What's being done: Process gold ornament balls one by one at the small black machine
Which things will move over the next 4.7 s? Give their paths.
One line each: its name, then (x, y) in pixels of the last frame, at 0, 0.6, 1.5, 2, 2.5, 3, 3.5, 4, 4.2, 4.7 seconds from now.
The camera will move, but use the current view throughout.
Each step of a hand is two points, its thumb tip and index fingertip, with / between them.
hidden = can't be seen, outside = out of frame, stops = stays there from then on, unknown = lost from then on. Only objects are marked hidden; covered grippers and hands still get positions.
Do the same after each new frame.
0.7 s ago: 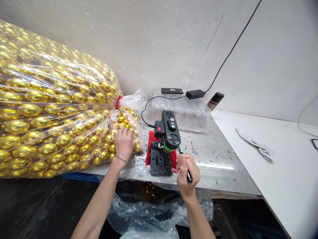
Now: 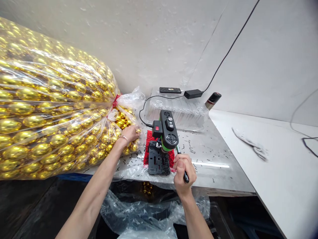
black machine lever handle: (185, 177) (186, 177) (186, 178) (182, 179) (174, 177) (189, 175) (187, 177) (185, 177) (187, 176) (190, 175)
gold ornament ball: hidden (148, 155) (159, 157) (160, 158) (160, 158) (161, 187) hidden hidden hidden hidden
gold ornament ball: hidden (142, 166) hidden hidden hidden (152, 190) (150, 181) (154, 157) (155, 155) (162, 156)
left hand: (140, 133)/(139, 129) (149, 155)/(149, 150) (159, 160)/(159, 153) (161, 162)/(160, 154) (161, 162)/(161, 154) (164, 188)/(162, 184) (148, 181)/(151, 174) (150, 156)/(151, 152) (154, 155)/(152, 151) (162, 160)/(160, 153)
right hand: (180, 161)/(175, 171) (180, 162)/(174, 170) (179, 163)/(174, 171) (177, 167)/(172, 172) (174, 169)/(168, 172) (182, 160)/(178, 170) (180, 162)/(176, 172) (178, 162)/(175, 170) (180, 161)/(177, 170) (181, 160)/(177, 167)

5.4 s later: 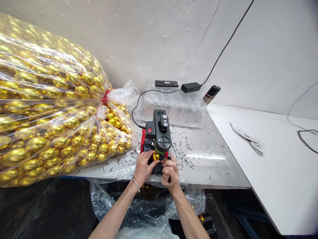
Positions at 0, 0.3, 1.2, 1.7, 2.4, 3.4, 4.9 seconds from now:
black machine lever handle: (169, 179) (186, 179) (181, 180) (180, 180) (180, 181) (184, 179) (184, 179)
gold ornament ball: (156, 157) (154, 160) (139, 213) hidden hidden hidden hidden
gold ornament ball: hidden hidden hidden hidden (140, 158) (153, 157) (152, 189)
gold ornament ball: hidden hidden hidden hidden (130, 172) hidden (141, 192)
left hand: (158, 160)/(157, 153) (158, 162)/(156, 154) (125, 127)/(128, 128) unknown
right hand: (169, 171)/(164, 173) (178, 163)/(173, 173) (175, 165)/(170, 174) (174, 165)/(170, 175) (174, 165)/(169, 174) (175, 162)/(172, 173) (178, 161)/(173, 172)

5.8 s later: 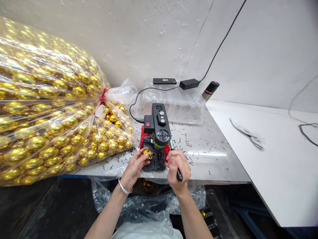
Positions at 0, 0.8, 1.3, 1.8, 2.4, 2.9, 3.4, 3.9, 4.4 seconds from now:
black machine lever handle: (179, 175) (185, 168) (184, 170) (172, 176) (184, 173) (179, 175) (178, 175) (178, 175) (184, 171)
gold ornament ball: (148, 154) (150, 150) (154, 153) (154, 152) (152, 153) (142, 199) hidden hidden hidden
gold ornament ball: hidden hidden hidden hidden hidden hidden hidden (115, 128) (146, 153)
left hand: (149, 154)/(148, 149) (152, 151)/(151, 145) (156, 156)/(155, 150) (157, 156)/(155, 150) (155, 158)/(153, 151) (133, 150)/(135, 142) unknown
right hand: (172, 158)/(167, 167) (175, 151)/(172, 163) (175, 153)/(170, 164) (169, 166)/(164, 169) (175, 158)/(170, 168) (173, 159)/(168, 170) (172, 160)/(167, 170) (172, 160)/(168, 170) (176, 155)/(171, 166)

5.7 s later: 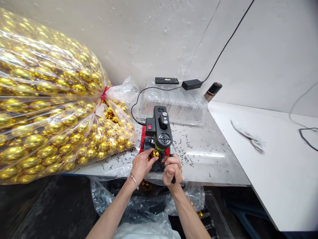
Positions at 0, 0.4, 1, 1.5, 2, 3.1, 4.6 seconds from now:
black machine lever handle: (173, 179) (182, 177) (183, 177) (182, 178) (181, 178) (170, 178) (182, 177)
gold ornament ball: (155, 154) (155, 154) (154, 200) hidden hidden hidden hidden
gold ornament ball: hidden hidden (141, 206) (144, 162) (151, 154) (156, 155) hidden
left hand: (155, 156)/(154, 149) (156, 156)/(154, 149) (146, 195)/(147, 192) (145, 157)/(148, 155) (153, 155)/(151, 149) (158, 157)/(156, 150) (130, 127)/(128, 124)
right hand: (171, 169)/(165, 170) (177, 162)/(171, 172) (177, 160)/(172, 172) (176, 161)/(171, 173) (174, 162)/(170, 172) (169, 169)/(163, 171) (176, 161)/(171, 172)

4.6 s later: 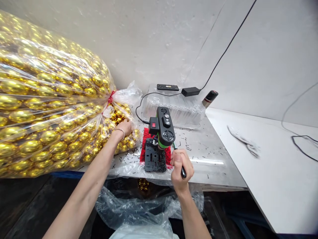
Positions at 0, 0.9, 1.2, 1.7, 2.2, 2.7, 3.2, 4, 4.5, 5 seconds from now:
black machine lever handle: (183, 172) (183, 173) (182, 172) (187, 167) (188, 167) (187, 169) (184, 173) (170, 174) (187, 168) (183, 172)
gold ornament ball: hidden (129, 142) (145, 158) (146, 155) (148, 154) (154, 153) (156, 155) (157, 154) (154, 161) hidden
gold ornament ball: hidden (121, 153) (137, 168) (137, 169) (142, 167) hidden hidden hidden hidden (144, 196)
left hand: (133, 129)/(131, 126) (128, 142)/(132, 136) (142, 154)/(146, 154) (143, 153)/(146, 151) (151, 154)/(148, 149) (156, 155)/(154, 149) (157, 158)/(155, 150) (157, 158)/(156, 151) (157, 165)/(154, 160) (144, 188)/(146, 187)
right hand: (177, 158)/(173, 168) (177, 158)/(172, 168) (177, 158)/(172, 168) (180, 152)/(176, 164) (180, 151)/(176, 162) (178, 153)/(174, 162) (177, 158)/(173, 167) (170, 166)/(165, 170) (179, 153)/(176, 164) (177, 158)/(172, 168)

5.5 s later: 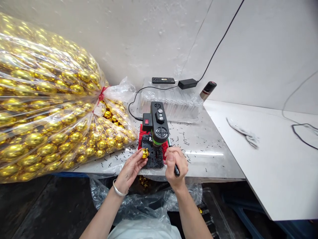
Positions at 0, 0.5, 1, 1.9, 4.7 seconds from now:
black machine lever handle: (176, 171) (176, 171) (176, 171) (170, 173) (176, 170)
gold ornament ball: (145, 153) (144, 150) (151, 150) (153, 152) hidden
left hand: (144, 153)/(144, 150) (147, 150)/(145, 145) (153, 153)/(152, 146) (155, 156)/(154, 147) (130, 115)/(126, 115)
right hand: (170, 155)/(166, 165) (169, 156)/(165, 164) (169, 156)/(165, 164) (168, 164)/(161, 166) (170, 156)/(165, 164)

